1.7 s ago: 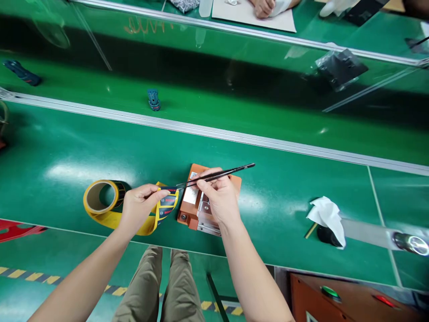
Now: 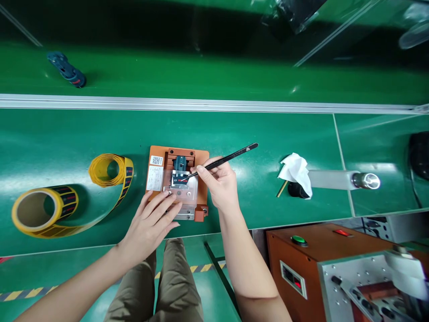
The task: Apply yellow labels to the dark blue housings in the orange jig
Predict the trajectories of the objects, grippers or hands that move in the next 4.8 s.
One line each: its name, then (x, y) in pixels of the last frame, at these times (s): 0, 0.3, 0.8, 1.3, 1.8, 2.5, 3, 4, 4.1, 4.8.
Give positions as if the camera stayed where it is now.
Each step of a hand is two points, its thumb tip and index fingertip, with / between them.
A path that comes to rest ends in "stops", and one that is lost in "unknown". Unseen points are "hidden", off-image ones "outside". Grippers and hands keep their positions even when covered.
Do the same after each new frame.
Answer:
black tweezers: (223, 160) (225, 160) (224, 158) (223, 157) (232, 163) (226, 178) stops
dark blue housing: (180, 169) (180, 169) (180, 169) (180, 169) (180, 169) (180, 169) (179, 171) (191, 241) (188, 283) hidden
clear hinged jig lid: (181, 191) (181, 191) (181, 191) (181, 191) (181, 189) (177, 230) (179, 230) (169, 239) stops
small dark label with red lettering: (180, 179) (180, 179) (181, 179) (181, 180) (181, 180) (181, 180) (184, 196) (199, 270) outside hidden
left hand: (174, 220)/(181, 204) (174, 220)/(181, 204) (174, 213)/(185, 199) (175, 211)/(188, 190) (186, 201)/(181, 172) (169, 243)/(176, 233) (168, 241)/(176, 232) (147, 263)/(151, 230) outside/(149, 234) unknown
right hand: (198, 167)/(204, 167) (199, 167)/(205, 166) (198, 167)/(204, 166) (196, 167)/(203, 166) (228, 175)/(229, 168) (192, 197)/(179, 188) (188, 185)/(176, 178) (191, 319)/(212, 259) outside unknown

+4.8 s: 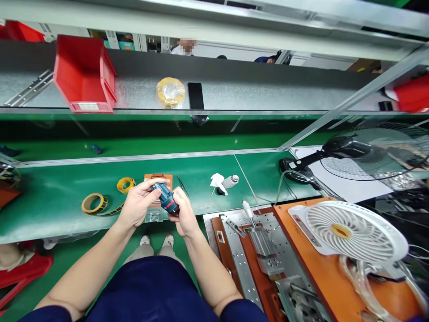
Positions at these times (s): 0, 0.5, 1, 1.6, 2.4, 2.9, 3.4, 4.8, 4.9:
dark blue housing: (167, 198) (165, 212) (169, 220) (170, 217) (161, 196) (151, 178) (144, 195) (157, 215) (161, 218)
small dark label with red lettering: (171, 206) hidden hidden hidden hidden (155, 187) hidden hidden hidden
left hand: (162, 189)/(165, 180) (170, 187)/(166, 196) (175, 195)/(171, 204) (177, 193)/(171, 202) (169, 202)/(157, 178) (150, 177)/(151, 161) (148, 188)/(156, 189) unknown
right hand: (173, 191)/(174, 200) (175, 205)/(165, 213) (172, 224)/(167, 222) (176, 215)/(166, 218) (160, 210)/(165, 187) (149, 193)/(157, 172) (148, 205)/(152, 190) (158, 217)/(165, 213) (162, 219)/(169, 215)

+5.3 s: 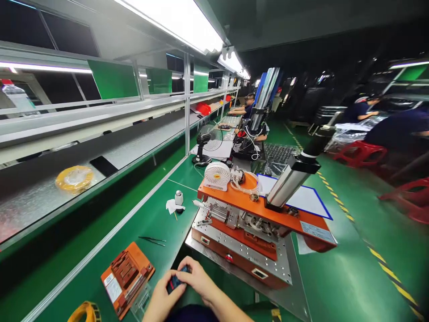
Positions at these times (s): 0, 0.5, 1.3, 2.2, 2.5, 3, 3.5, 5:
dark blue housing: (177, 280) (190, 275) (181, 280) (181, 283) (184, 280) (196, 269) (226, 246) (261, 237)
left hand: (185, 282)/(183, 276) (199, 280)/(195, 274) (189, 287)/(186, 277) (189, 290)/(185, 281) (191, 288)/(186, 278) (203, 277)/(195, 266) (234, 254)/(224, 244) unknown
right hand: (179, 275)/(179, 270) (190, 270)/(191, 267) (183, 273)/(184, 273) (183, 281)/(183, 275) (184, 278)/(186, 274) (234, 247)/(231, 244) (257, 233)/(257, 228) unknown

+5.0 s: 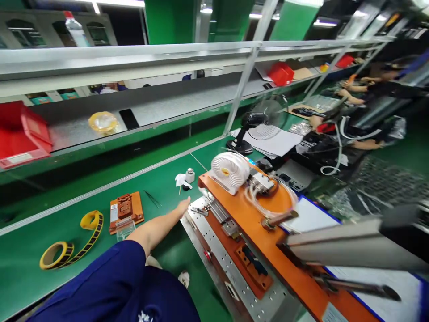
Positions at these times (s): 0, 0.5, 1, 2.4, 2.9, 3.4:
coiled yellow backing strip: (90, 220) (90, 220) (90, 220) (100, 211) (102, 221) (112, 221)
dark blue housing: hidden (132, 230) (63, 184) (46, 181) stops

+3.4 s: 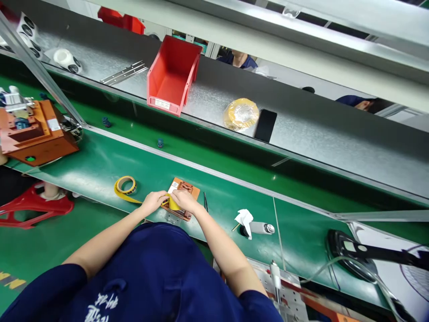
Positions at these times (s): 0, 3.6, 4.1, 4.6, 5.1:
yellow label roll with cardboard core: (125, 186) (137, 187) stops
plastic-wrapped yellow label roll: (241, 115) (231, 127) (195, 177) (195, 185) (182, 194)
left hand: (168, 196)/(169, 199) (143, 175)/(139, 171) (193, 172)/(189, 165) (196, 185)/(184, 174) (183, 185)/(177, 179)
right hand: (170, 195)/(173, 199) (259, 129)/(241, 126) (219, 180)/(215, 172) (199, 192)/(209, 180) (193, 193)/(196, 184)

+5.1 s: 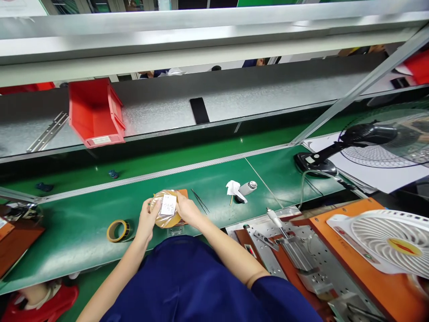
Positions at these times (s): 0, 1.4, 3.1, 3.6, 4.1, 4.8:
plastic-wrapped yellow label roll: (166, 208) (157, 203) (166, 227) (162, 220) (159, 213) (163, 223)
left hand: (160, 201)/(155, 199) (146, 199)/(149, 193) (155, 222)/(161, 212) unknown
right hand: (175, 202)/(174, 192) (172, 197)/(173, 204) (175, 201)/(177, 209) unknown

